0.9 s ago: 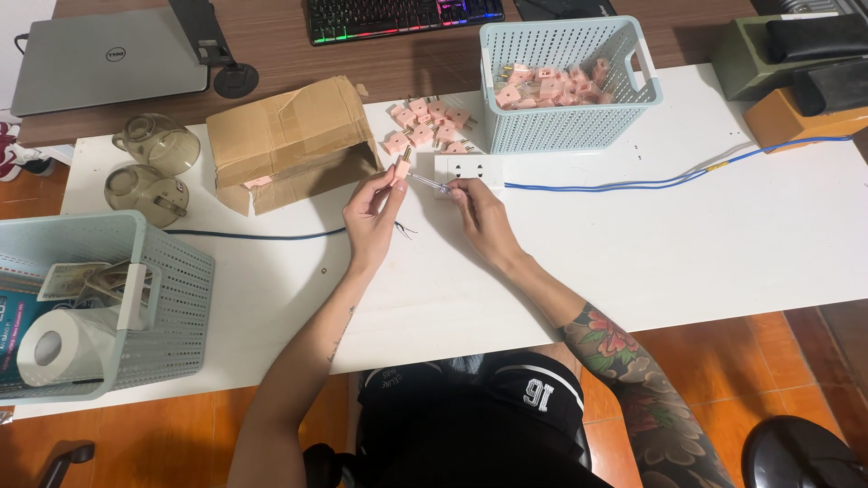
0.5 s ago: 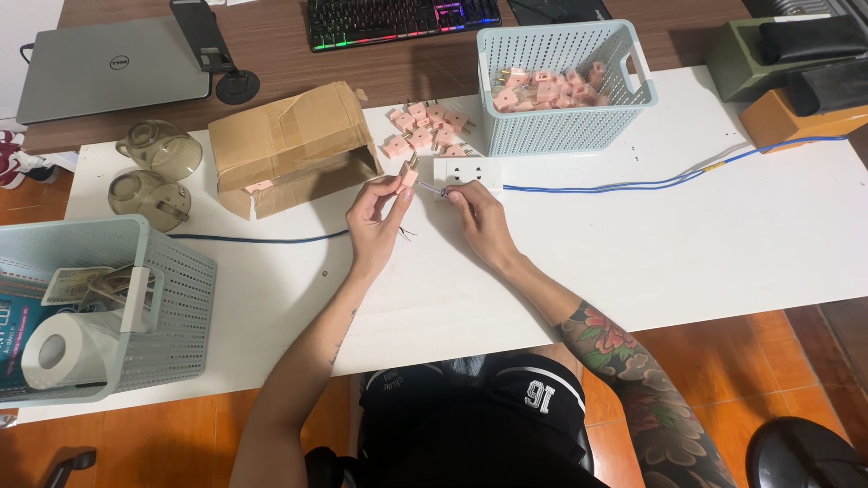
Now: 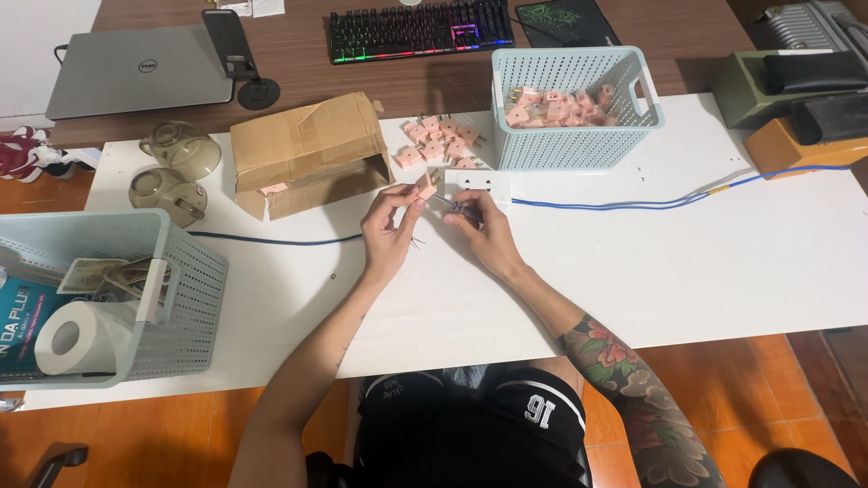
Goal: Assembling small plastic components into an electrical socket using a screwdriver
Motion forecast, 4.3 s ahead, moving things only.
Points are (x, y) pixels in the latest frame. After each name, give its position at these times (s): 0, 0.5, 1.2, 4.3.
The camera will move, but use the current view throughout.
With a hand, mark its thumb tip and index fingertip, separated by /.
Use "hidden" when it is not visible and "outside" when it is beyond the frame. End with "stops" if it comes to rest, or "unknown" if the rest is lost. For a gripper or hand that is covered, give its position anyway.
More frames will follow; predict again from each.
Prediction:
clear-handled screwdriver: (454, 206) (458, 206) (455, 207) (460, 224)
left hand: (419, 202)/(416, 194) (420, 203)/(417, 194) (416, 200)/(413, 192) (342, 214)/(323, 193)
right hand: (452, 212)/(455, 204) (453, 211)/(456, 202) (448, 214)/(453, 208) (314, 158)/(327, 164)

